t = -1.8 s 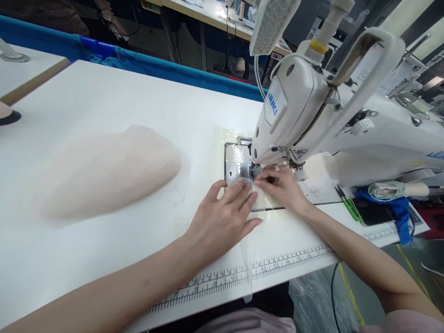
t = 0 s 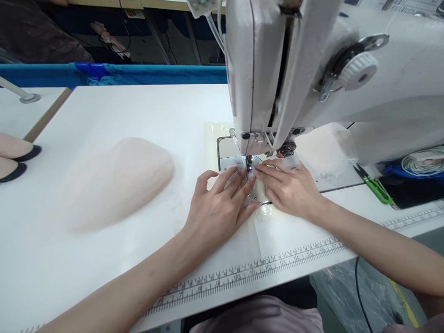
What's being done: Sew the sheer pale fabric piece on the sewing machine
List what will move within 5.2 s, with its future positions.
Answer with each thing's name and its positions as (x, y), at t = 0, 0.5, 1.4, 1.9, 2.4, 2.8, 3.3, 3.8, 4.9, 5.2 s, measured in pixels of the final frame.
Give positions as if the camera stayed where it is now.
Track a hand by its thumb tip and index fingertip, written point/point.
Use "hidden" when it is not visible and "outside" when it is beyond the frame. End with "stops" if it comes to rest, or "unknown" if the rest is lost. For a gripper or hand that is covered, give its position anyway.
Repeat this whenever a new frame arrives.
sheer pale fabric piece: (250, 191) (251, 189) (249, 186) (247, 184) (249, 189) (246, 185) (246, 177) (247, 177) (245, 172) (245, 171)
left hand: (256, 199)/(257, 178) (255, 196)/(255, 175) (251, 183)/(251, 185) (252, 184)/(245, 193) (246, 202)/(260, 190) (244, 199)/(258, 189) (244, 189)/(255, 178) (244, 194)/(254, 184) (241, 185)/(256, 177) (242, 184)/(253, 176)
right hand: (267, 183)/(255, 173) (268, 181)/(254, 172) (263, 178)/(257, 181) (261, 176)/(258, 178) (266, 190)/(261, 195) (265, 187)/(262, 192) (266, 176)/(257, 175) (266, 180)/(255, 181) (270, 176)/(252, 172) (270, 176)/(254, 170)

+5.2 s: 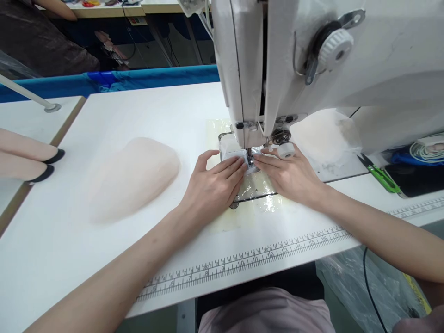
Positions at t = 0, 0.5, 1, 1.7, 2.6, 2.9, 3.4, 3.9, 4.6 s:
left hand: (242, 177)/(253, 169) (245, 184)/(244, 167) (231, 174)/(245, 168) (241, 179)/(254, 172) (243, 182)/(256, 172) (243, 182)/(255, 169) (241, 185)/(254, 174) (240, 182)/(255, 171) (241, 178)/(250, 166)
right hand: (270, 168)/(254, 163) (278, 164)/(267, 170) (268, 182)/(252, 182) (261, 175)/(257, 167) (262, 171)/(255, 158) (270, 172)/(254, 173) (270, 177)/(259, 182) (271, 172)/(259, 177) (271, 172)/(259, 175)

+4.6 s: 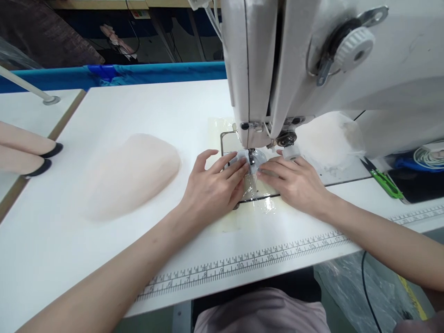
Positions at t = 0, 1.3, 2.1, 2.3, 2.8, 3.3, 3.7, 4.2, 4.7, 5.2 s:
sheer pale fabric piece: (253, 168) (250, 197) (210, 242) (188, 280) (115, 293) (105, 181) (134, 176) (122, 177) hidden hidden
left hand: (243, 179)/(252, 167) (244, 198)/(236, 200) (222, 276)/(204, 275) outside (115, 296)/(144, 262) (60, 141)/(91, 150) (100, 165)/(108, 153) (116, 189)/(97, 144) (182, 215)/(197, 198) (325, 209)/(326, 199)
right hand: (273, 173)/(260, 176) (273, 217)/(262, 191) (222, 200)/(221, 208) (186, 231)/(196, 215) (141, 270)/(118, 261) (138, 169)/(129, 138) (165, 171)/(153, 148) (223, 197)/(198, 183) (352, 166)/(333, 157) (343, 149)/(327, 150)

